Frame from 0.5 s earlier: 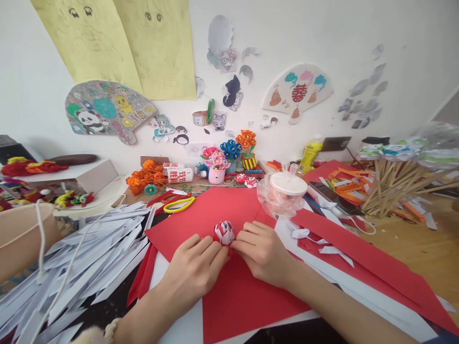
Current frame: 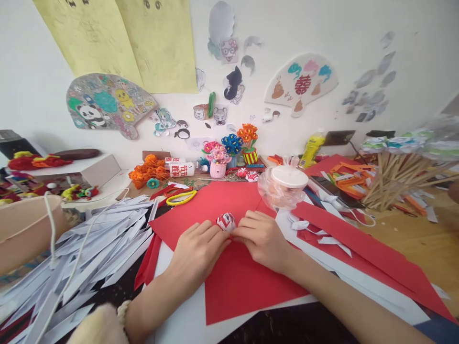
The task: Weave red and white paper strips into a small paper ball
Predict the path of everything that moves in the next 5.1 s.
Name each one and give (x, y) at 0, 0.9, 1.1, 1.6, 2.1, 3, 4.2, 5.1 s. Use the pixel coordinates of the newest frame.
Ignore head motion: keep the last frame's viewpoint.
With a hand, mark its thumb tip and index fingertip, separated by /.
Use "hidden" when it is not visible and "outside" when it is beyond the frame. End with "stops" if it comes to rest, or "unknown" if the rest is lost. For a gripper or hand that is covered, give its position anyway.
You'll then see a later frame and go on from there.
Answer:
red and white woven paper ball: (226, 224) (226, 227) (226, 227) (229, 227) (228, 227) (233, 232) (237, 240) (233, 233)
left hand: (228, 241)/(228, 246) (216, 235)/(224, 242) (223, 238)/(226, 242) (226, 238)/(231, 243) (225, 239)/(232, 244) (229, 225)/(230, 244) (237, 238)/(226, 242) (224, 235)/(224, 242)
right hand: (240, 233)/(235, 243) (237, 232)/(237, 240) (237, 234)/(237, 243) (243, 232)/(238, 243) (246, 237)/(238, 245) (229, 254)/(223, 222) (235, 262)/(229, 244) (232, 258)/(222, 225)

